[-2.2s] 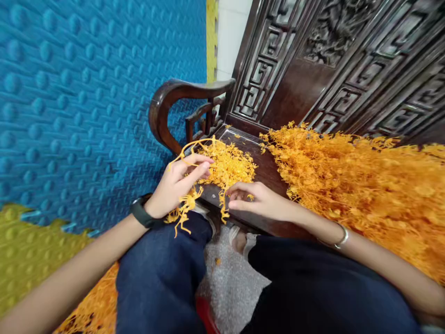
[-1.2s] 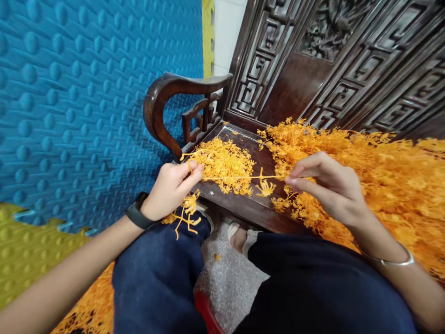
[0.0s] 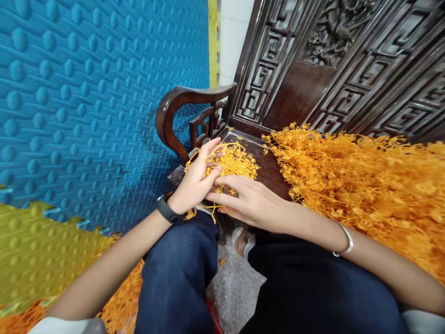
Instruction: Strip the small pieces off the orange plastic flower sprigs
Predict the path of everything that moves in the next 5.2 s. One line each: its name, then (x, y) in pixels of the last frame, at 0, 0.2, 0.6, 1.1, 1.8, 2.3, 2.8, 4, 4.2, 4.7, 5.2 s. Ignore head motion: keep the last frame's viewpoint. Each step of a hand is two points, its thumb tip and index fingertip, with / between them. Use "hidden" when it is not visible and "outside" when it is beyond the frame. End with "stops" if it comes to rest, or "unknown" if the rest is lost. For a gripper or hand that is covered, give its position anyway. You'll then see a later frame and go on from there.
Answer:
orange plastic flower sprig: (209, 186) (222, 193) (223, 188) (211, 199) (221, 186) (220, 181) (218, 182) (212, 187) (213, 190) (198, 179) (228, 195)
left hand: (223, 169)/(223, 138) (225, 165)/(225, 151) (233, 216)/(232, 163) (216, 193)/(199, 207) (226, 177)/(220, 191) (226, 182)/(211, 201) (221, 167)/(223, 179) (225, 170)/(226, 176) (231, 177)/(228, 186) (200, 163)/(199, 174) (229, 172)/(223, 184)
right hand: (222, 210)/(209, 202) (237, 183)/(232, 187) (237, 186)/(237, 170) (284, 152)/(282, 156) (220, 220)/(216, 192) (245, 185)/(254, 192) (252, 169)/(256, 143) (235, 178)/(239, 180) (244, 179)/(242, 185) (308, 142)/(317, 129) (226, 186)/(222, 179)

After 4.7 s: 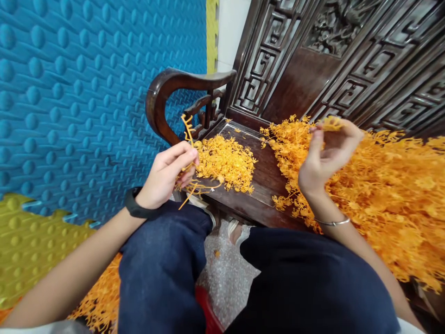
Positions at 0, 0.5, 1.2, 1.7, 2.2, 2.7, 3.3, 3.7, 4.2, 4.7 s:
orange plastic flower sprig: (191, 172) (223, 189) (221, 191) (199, 158) (211, 122) (225, 205) (222, 203) (230, 207) (201, 177) (204, 143)
left hand: (193, 155)/(192, 167) (225, 165)/(218, 178) (227, 173)/(208, 189) (199, 145)/(203, 154) (233, 178)/(221, 122) (234, 172)/(230, 177) (237, 171)/(227, 189) (221, 162)/(223, 178) (206, 150)/(212, 148) (189, 134)/(197, 125)
right hand: (309, 134)/(319, 121) (221, 180)/(217, 172) (259, 160)/(262, 169) (253, 157)/(270, 120) (216, 177)/(218, 165) (233, 164)/(234, 161) (241, 155)/(247, 159) (345, 116)/(346, 119) (259, 147)/(248, 139) (254, 155)/(249, 151)

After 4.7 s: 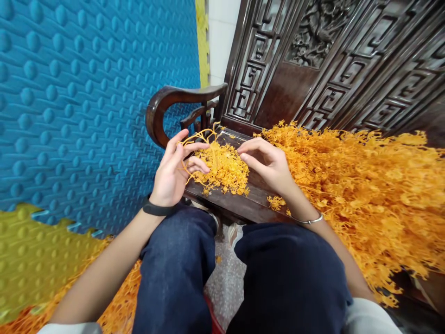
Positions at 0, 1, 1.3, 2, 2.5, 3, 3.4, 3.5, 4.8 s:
orange plastic flower sprig: (198, 148) (218, 188) (219, 189) (256, 193) (224, 211) (225, 206) (227, 196) (221, 198) (233, 204)
left hand: (184, 141)/(192, 134) (243, 211)/(235, 217) (252, 216)/(257, 206) (219, 152)/(208, 141) (225, 171)/(206, 168) (227, 176)/(210, 168) (220, 169)/(209, 166) (219, 170)/(208, 167) (234, 164)/(232, 183)
right hand: (243, 157)/(238, 153) (272, 182)/(207, 167) (241, 160)/(239, 153) (271, 152)/(271, 149) (238, 210)/(225, 211) (231, 199)/(214, 203) (250, 161)/(247, 137) (239, 170)/(242, 132) (234, 162)/(231, 152)

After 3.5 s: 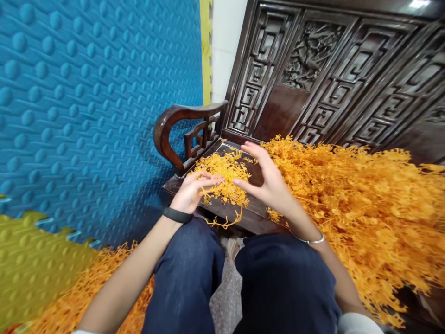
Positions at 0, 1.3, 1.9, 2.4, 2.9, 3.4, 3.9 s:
orange plastic flower sprig: (222, 206) (235, 212) (246, 205) (205, 195) (187, 196) (193, 198) (186, 198)
left hand: (221, 180)/(211, 177) (236, 174)/(233, 192) (248, 175)/(245, 194) (177, 153)/(185, 161) (155, 159)/(164, 165) (168, 160)/(174, 167) (153, 163)/(163, 171)
right hand: (240, 179)/(243, 145) (236, 172)/(232, 163) (269, 158)/(274, 167) (256, 180)/(254, 153) (290, 162)/(304, 130) (248, 163)/(258, 137) (231, 197)/(224, 193)

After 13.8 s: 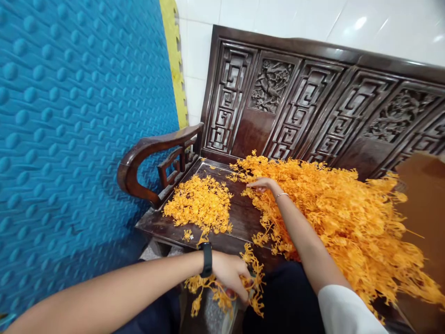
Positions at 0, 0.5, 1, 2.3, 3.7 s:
orange plastic flower sprig: (228, 280) (229, 274) (236, 269) (231, 268) (210, 246)
left hand: (246, 309)/(240, 299) (246, 301)/(239, 291) (254, 298)/(248, 283) (251, 308)/(238, 286) (210, 265)/(214, 258)
right hand: (248, 184)/(250, 186) (245, 175)/(251, 174) (234, 179)/(235, 177) (237, 180)/(238, 179) (255, 182)/(251, 174)

